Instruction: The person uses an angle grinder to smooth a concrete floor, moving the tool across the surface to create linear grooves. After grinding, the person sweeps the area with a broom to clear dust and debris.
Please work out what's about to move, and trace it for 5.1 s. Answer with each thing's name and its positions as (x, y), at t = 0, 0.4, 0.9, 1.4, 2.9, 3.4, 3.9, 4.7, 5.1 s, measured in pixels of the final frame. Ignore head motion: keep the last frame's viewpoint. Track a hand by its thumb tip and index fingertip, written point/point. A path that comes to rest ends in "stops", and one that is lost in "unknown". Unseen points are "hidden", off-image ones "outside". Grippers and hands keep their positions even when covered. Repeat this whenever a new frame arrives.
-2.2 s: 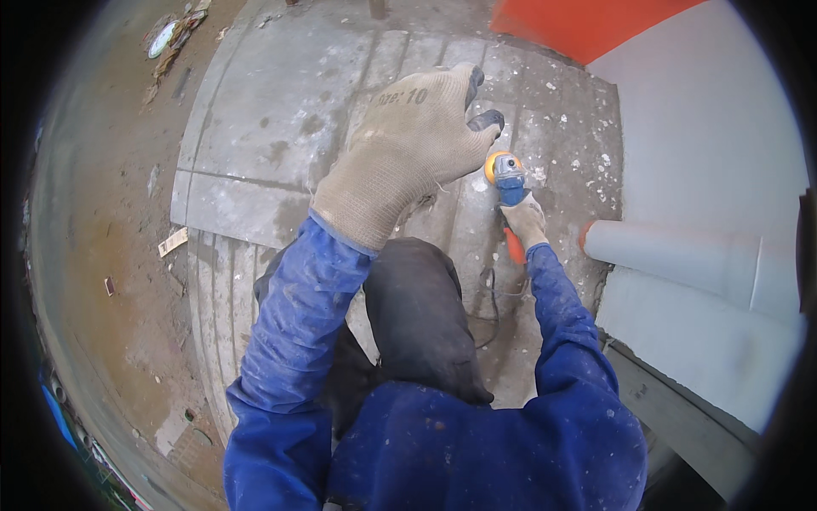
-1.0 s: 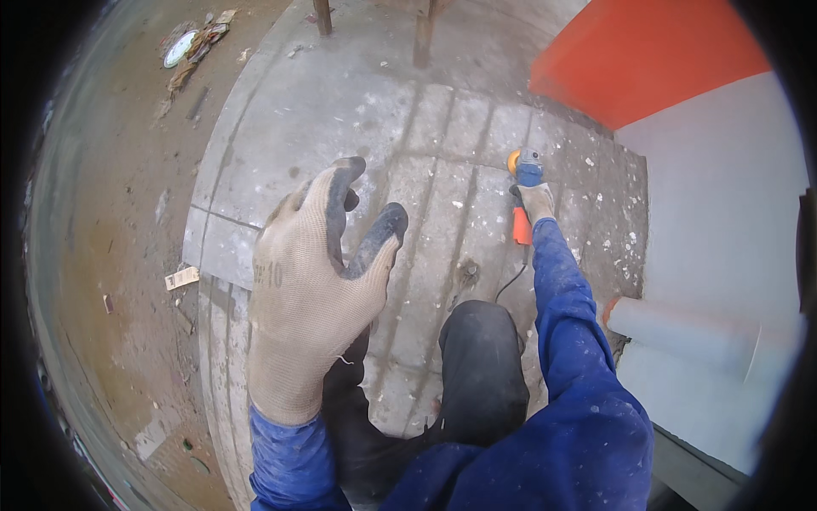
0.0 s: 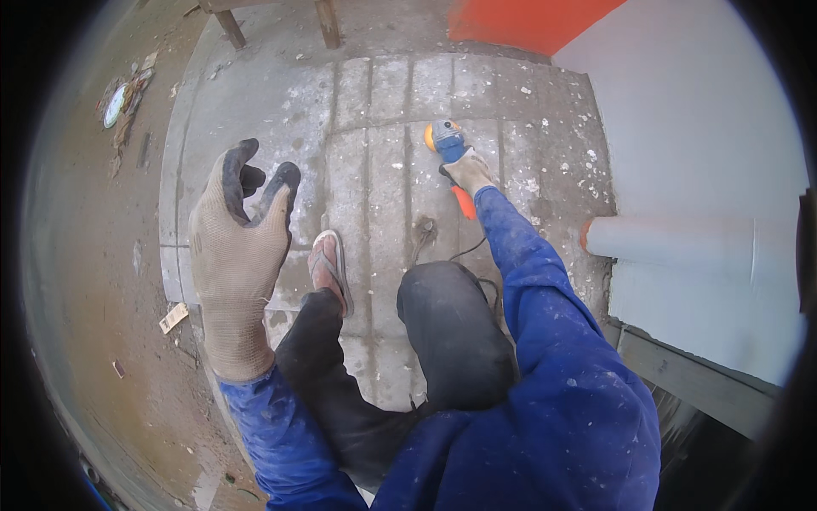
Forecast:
blue and orange angle grinder: (453, 153) (552, 172) (579, 190) (583, 187) (563, 207) (562, 202) (547, 193) (543, 180) (512, 252)
left hand: (289, 179)/(253, 153) (350, 149)/(316, 117) (363, 146)/(325, 112) (397, 135)/(354, 93) (450, 130)/(417, 90) (447, 135)/(408, 89) (462, 137)/(430, 95) (455, 138)/(422, 97) (432, 142)/(398, 93)
right hand: (446, 168)/(460, 160) (536, 179)/(548, 183) (563, 190)/(565, 201) (566, 189)/(569, 196) (553, 211)/(566, 208) (554, 207)/(568, 206) (535, 202)/(551, 197) (529, 190)/(539, 191) (506, 266)/(521, 249)

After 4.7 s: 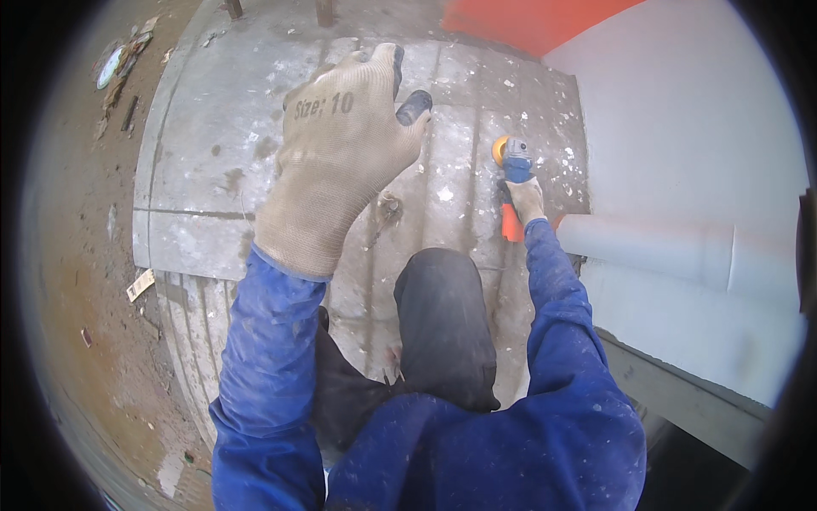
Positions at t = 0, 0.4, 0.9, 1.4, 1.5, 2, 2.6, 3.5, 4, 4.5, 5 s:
blue and orange angle grinder: (517, 174) (478, 241) (498, 245) (518, 235) (514, 240) (539, 213) (520, 227) (528, 214) (568, 149) (567, 130) (549, 99)
left hand: (417, 103)/(389, 62) (393, 105)/(366, 57) (403, 100)/(375, 54) (408, 105)/(378, 55) (409, 103)/(380, 54) (412, 104)/(389, 56) (404, 96)/(381, 52) (398, 85)/(387, 48) (394, 87)/(382, 54) (419, 95)/(409, 58) (450, 117)/(439, 80)
right hand: (502, 182)/(513, 184) (471, 255)/(488, 240) (489, 257)/(504, 248) (504, 250)/(519, 243) (501, 253)/(516, 245) (522, 220)/(536, 220) (505, 233)/(516, 234) (515, 222)/(534, 222) (555, 149)/(567, 159) (556, 128)/(564, 136) (537, 96)/(543, 103)

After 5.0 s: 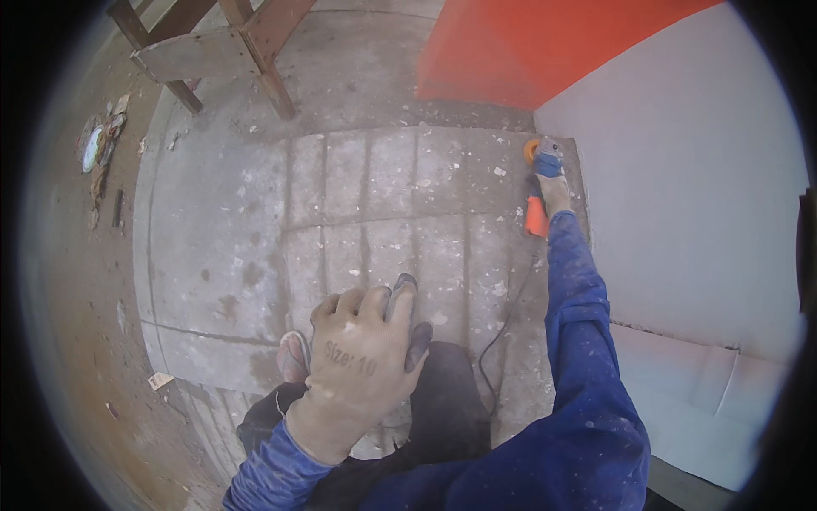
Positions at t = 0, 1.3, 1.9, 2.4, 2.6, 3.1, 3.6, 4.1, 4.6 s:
blue and orange angle grinder: (546, 171) (423, 171) (480, 151) (430, 148) (373, 147) (340, 148) (425, 180) (332, 266) (417, 246)
left hand: (421, 334)/(404, 287) (431, 326)/(421, 289) (397, 371)/(384, 329) (382, 390)/(381, 354) (352, 387)/(347, 347) (327, 381)/(317, 340) (376, 391)/(369, 352) (387, 365)/(376, 326) (385, 374)/(371, 335)
right hand: (532, 172)/(540, 176) (413, 187)/(425, 184) (466, 159)/(472, 162) (417, 161)/(428, 164) (363, 163)/(375, 162) (333, 166)/(350, 158) (410, 195)/(421, 194) (341, 287)/(353, 264) (412, 268)/(429, 247)

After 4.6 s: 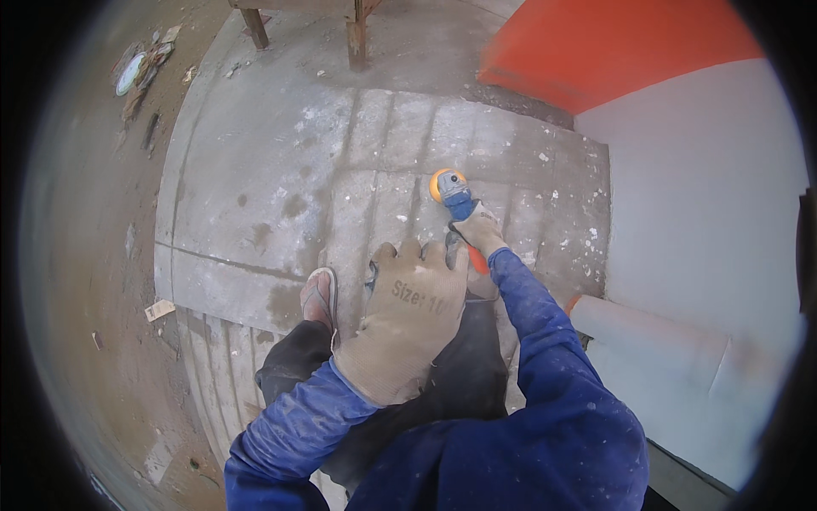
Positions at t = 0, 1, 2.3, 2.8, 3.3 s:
blue and orange angle grinder: (460, 207) (527, 188) (579, 171) (561, 175) (555, 150)
left hand: (452, 289)/(447, 249) (463, 271)/(457, 229) (485, 261)/(484, 222) (481, 261)/(479, 222) (476, 261)/(473, 221)
right hand: (453, 226)/(470, 211) (514, 195)/(525, 196) (562, 171)/(566, 179) (549, 181)/(557, 182) (542, 158)/(549, 162)

